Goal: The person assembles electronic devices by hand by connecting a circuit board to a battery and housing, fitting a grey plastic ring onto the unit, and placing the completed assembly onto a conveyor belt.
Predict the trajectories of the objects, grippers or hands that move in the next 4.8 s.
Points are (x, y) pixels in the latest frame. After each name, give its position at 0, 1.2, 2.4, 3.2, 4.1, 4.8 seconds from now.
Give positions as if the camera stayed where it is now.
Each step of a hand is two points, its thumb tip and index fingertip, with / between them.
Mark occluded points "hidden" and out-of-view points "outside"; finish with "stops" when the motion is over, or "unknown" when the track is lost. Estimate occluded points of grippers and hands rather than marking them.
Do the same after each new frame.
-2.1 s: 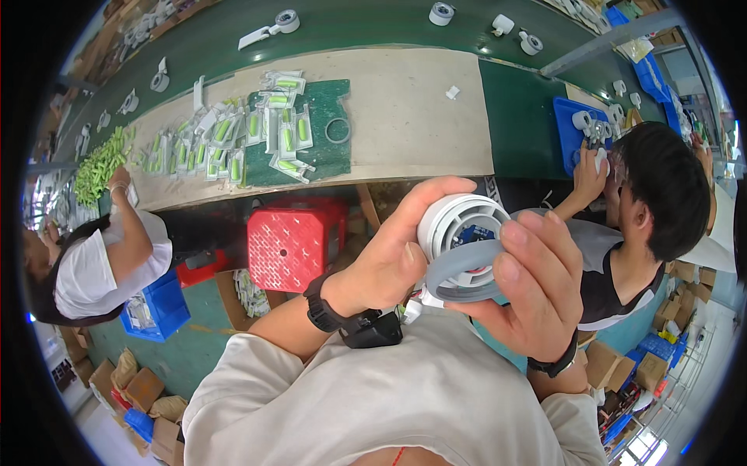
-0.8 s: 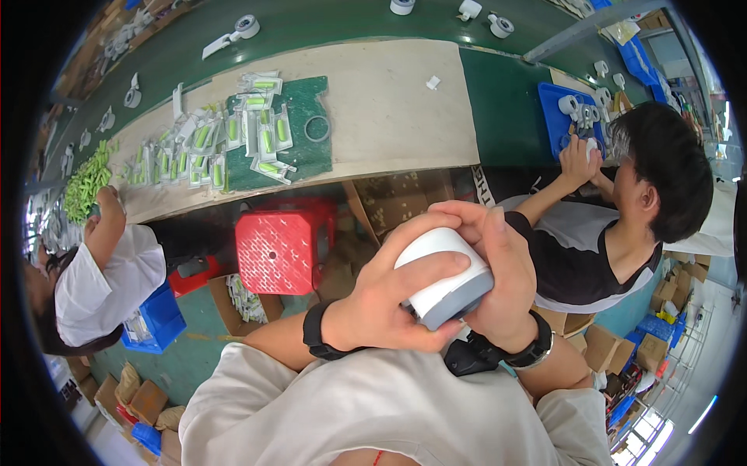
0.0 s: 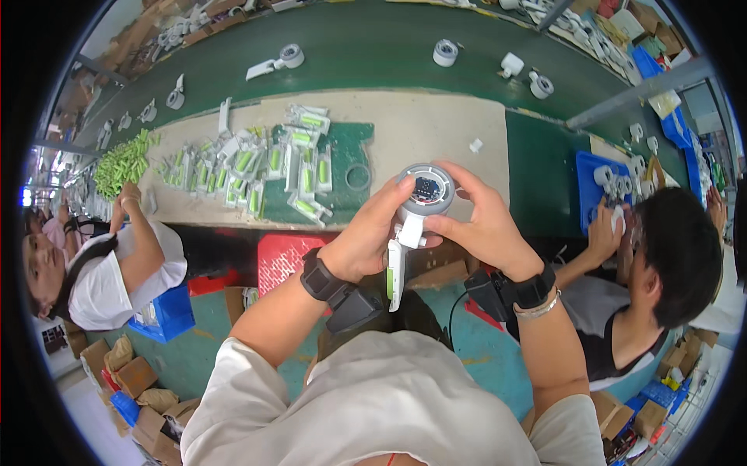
grey plastic ring: (425, 189) (303, 51) stops
white fan housing with battery handle: (420, 204) (363, 62) (321, 56) stops
white fan housing with circuit board: (445, 52) (426, 57) (403, 136) stops
white fan housing with circuit board: (511, 64) (511, 64) (486, 60) hidden hidden (568, 163)
left hand: (407, 177)/(431, 177) (357, 41)/(343, 37) (350, 200)/(351, 200) (328, 272)/(328, 265) (297, 350)/(300, 349) (310, 346)/(314, 347)
right hand: (428, 225)/(437, 163) (419, 68)/(433, 52) (476, 68)/(490, 55) (539, 129)/(549, 123) (479, 221)/(473, 196) (430, 304)/(431, 292)

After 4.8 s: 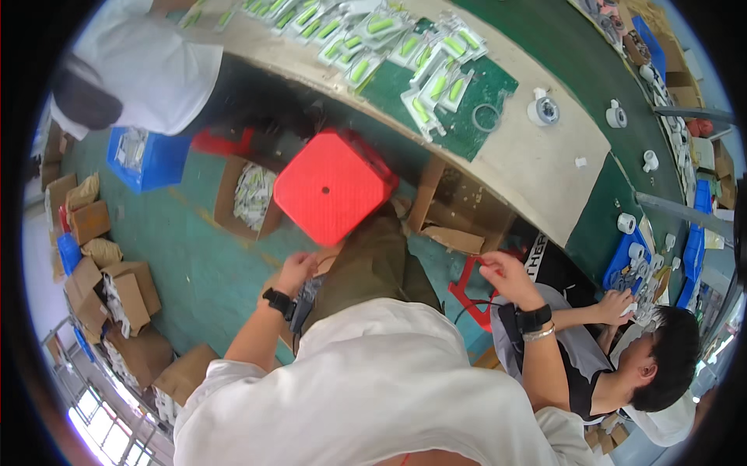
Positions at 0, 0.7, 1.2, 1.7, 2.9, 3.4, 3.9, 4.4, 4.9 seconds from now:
white fan housing with circuit board: (543, 111) (543, 111) (543, 111) (543, 111) hidden (520, 111) (511, 119) (525, 115) (525, 115)
green battery in white holder: (420, 113) (420, 113) (420, 113) (420, 113) (495, 153) (514, 148) (537, 151) (546, 139) (555, 127)
left hand: (313, 259)/(315, 261) (316, 258)/(314, 262) (282, 219)/(282, 223) (332, 100)/(328, 100) (576, 125)/(570, 115) (548, 93)/(549, 86) (553, 125)/(552, 126) (546, 104)/(548, 107) (541, 105)/(544, 105)
right hand: (482, 273)/(484, 262) (495, 293)/(497, 283) (494, 230)/(496, 218) (436, 144)/(432, 147) (519, 159)/(515, 160) (528, 160)/(528, 151) (541, 155)/(542, 151) (545, 117)/(546, 118) (541, 119)/(545, 118)

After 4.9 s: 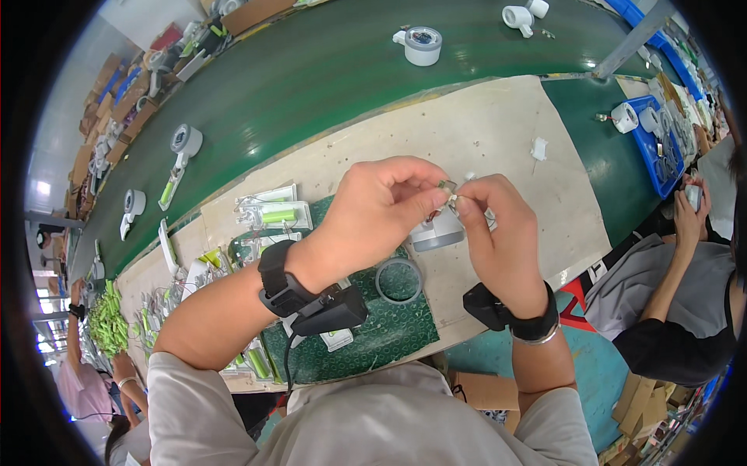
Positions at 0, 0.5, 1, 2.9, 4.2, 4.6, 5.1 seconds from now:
white fan housing with circuit board: (437, 231) (432, 234) (432, 233) (355, 437) (264, 462) (234, 439) (159, 323)
green battery in white holder: (489, 218) (490, 216) (492, 213) (260, 314) (193, 349) (194, 341) (179, 248)
left hand: (438, 197)/(442, 183) (435, 195)/(442, 185) (439, 201)/(444, 186) (154, 408)/(149, 332) (141, 441)/(122, 371) (136, 411)/(128, 349) (116, 267)/(134, 211)
right hand: (460, 206)/(462, 200) (465, 210)/(460, 196) (465, 206)/(469, 206) outside outside (264, 456)/(212, 439) (238, 345)/(186, 241)

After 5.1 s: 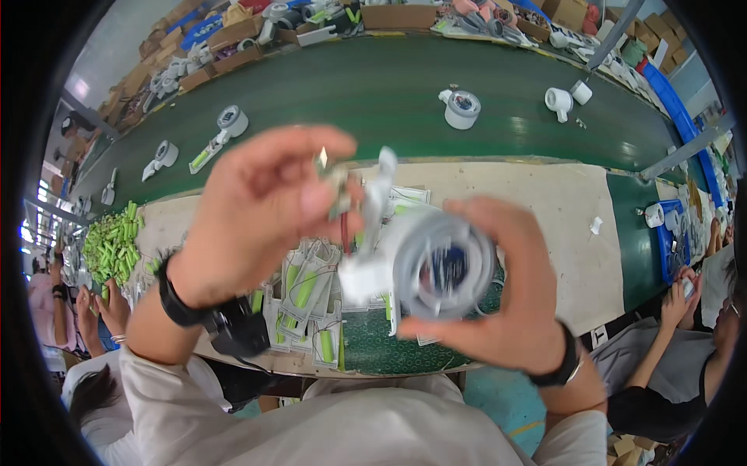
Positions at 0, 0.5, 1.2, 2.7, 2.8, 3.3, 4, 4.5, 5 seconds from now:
white fan housing with circuit board: (434, 264) (374, 106) (331, 106) stops
white fan housing with circuit board: (461, 110) (461, 110) (461, 110) (443, 198) (442, 199) (443, 201) (481, 194) (505, 190) (495, 186)
green battery in white holder: (377, 198) (369, 84) hidden (275, 109) stops
green battery in white holder: (413, 211) (413, 211) (413, 193) (493, 186) (493, 188) (470, 187) hidden hidden hidden
left hand: (326, 178)/(347, 133) (342, 70)/(345, 67) (399, 84)/(395, 80) (468, 161)/(469, 158) (468, 158)/(469, 155) (458, 167)/(470, 162) (489, 168)/(488, 167) (483, 167)/(494, 155) (472, 163)/(481, 155)
right hand: (413, 313)/(465, 198) (398, 117)/(410, 97) (399, 169)/(402, 170) (501, 165)/(499, 168) (500, 165)/(498, 168) (470, 169)/(467, 176) (513, 172)/(511, 168) (513, 164)/(509, 166) (496, 160)/(495, 162)

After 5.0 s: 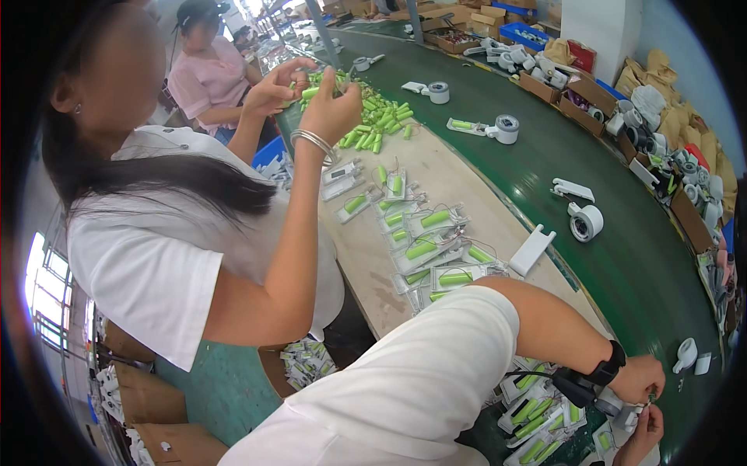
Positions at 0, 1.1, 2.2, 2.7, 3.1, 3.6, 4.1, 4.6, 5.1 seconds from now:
white fan housing with circuit board: (627, 416) (629, 409) (628, 412) (665, 430) hidden hidden hidden outside (651, 439)
green battery in white holder: hidden (644, 418) (646, 414) hidden hidden hidden hidden (664, 415) (693, 386)
right hand: (647, 407)/(645, 405) (635, 408)/(633, 408) (641, 403)/(644, 398) (624, 442)/(673, 426) unknown

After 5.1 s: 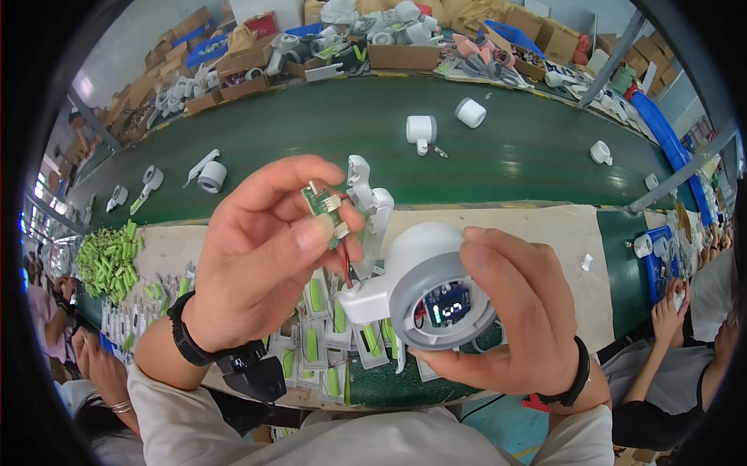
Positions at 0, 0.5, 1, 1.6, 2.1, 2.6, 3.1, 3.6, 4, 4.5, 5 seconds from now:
white fan housing with circuit board: (434, 285) (367, 158) (283, 153) (306, 162) stops
white fan housing with circuit board: (420, 129) (420, 129) (420, 129) (421, 181) (438, 219) (459, 257) (466, 261) (469, 261) (470, 263) (464, 272) (484, 259)
green battery in white holder: (368, 204) (345, 125) (268, 127) (297, 135) stops
green battery in white holder: (487, 268) (487, 268) (487, 268) (487, 268) (487, 268) (491, 264) (495, 246) (504, 224) (504, 225) (498, 244) (498, 205)
left hand: (315, 226)/(333, 168) (326, 122)/(331, 110) (262, 119)/(258, 112) (439, 149)/(430, 149) (449, 185)/(444, 186) (472, 227)/(474, 221) (477, 236)/(479, 239) (478, 237)/(478, 240) (478, 242)/(478, 244) (465, 245)/(466, 245) (485, 224)/(498, 202)
right hand: (431, 334)/(472, 248) (368, 191)/(383, 152) (426, 167)/(428, 153) (483, 144)/(483, 138) (531, 269)/(524, 263) (521, 250)/(512, 248) (495, 242)/(491, 237) (493, 242)/(494, 237) (492, 247)/(494, 244) (483, 258)/(480, 253) (541, 257)/(546, 241)

